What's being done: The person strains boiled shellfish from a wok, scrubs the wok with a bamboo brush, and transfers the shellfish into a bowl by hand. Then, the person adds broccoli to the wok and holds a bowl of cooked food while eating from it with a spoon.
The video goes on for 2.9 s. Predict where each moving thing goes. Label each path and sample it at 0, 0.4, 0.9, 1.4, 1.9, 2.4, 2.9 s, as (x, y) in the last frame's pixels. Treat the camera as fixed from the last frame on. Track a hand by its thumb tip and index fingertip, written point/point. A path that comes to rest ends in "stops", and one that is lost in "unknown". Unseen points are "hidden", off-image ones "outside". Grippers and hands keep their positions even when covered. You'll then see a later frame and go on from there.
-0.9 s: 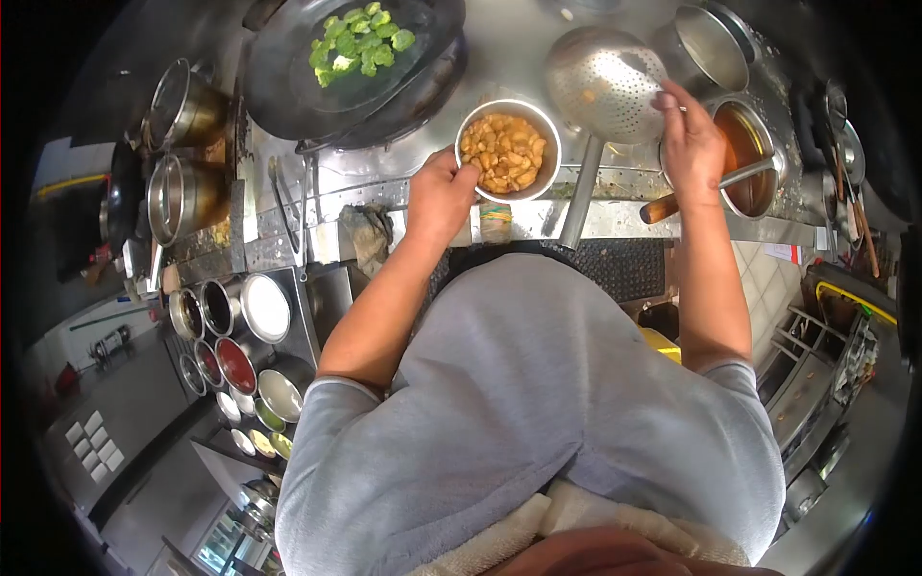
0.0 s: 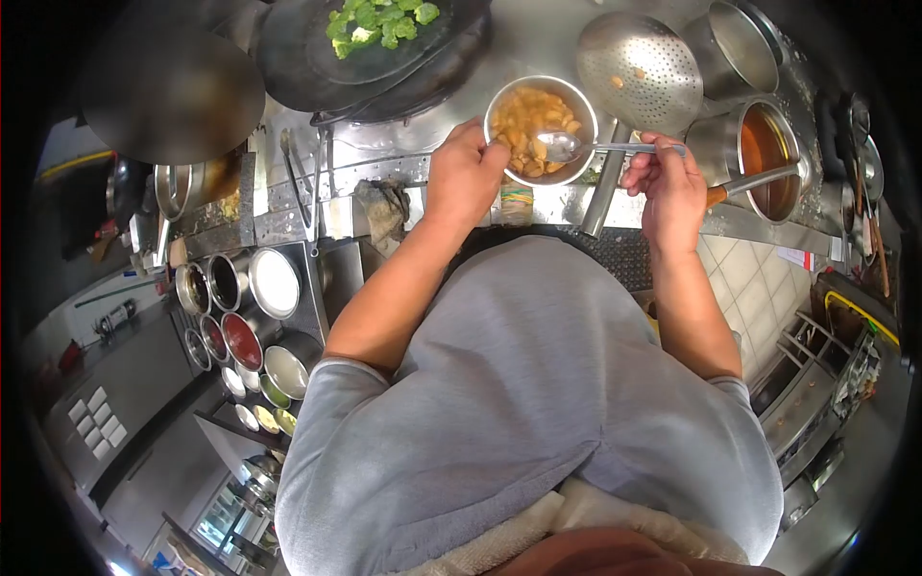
metal bowl of cooked food: (540, 130) (537, 124) (551, 133) (555, 146) (550, 144) (548, 139) (544, 130)
metal spoon: (605, 147) (685, 80) (605, 137) (600, 143) (615, 146) (625, 141) (694, 80)
right hand: (666, 141)/(644, 137) (706, 100)/(701, 88) (624, 145)/(621, 134) (608, 152)/(607, 143) (654, 136)/(637, 139) (682, 137)/(662, 133) (715, 88)/(708, 79)

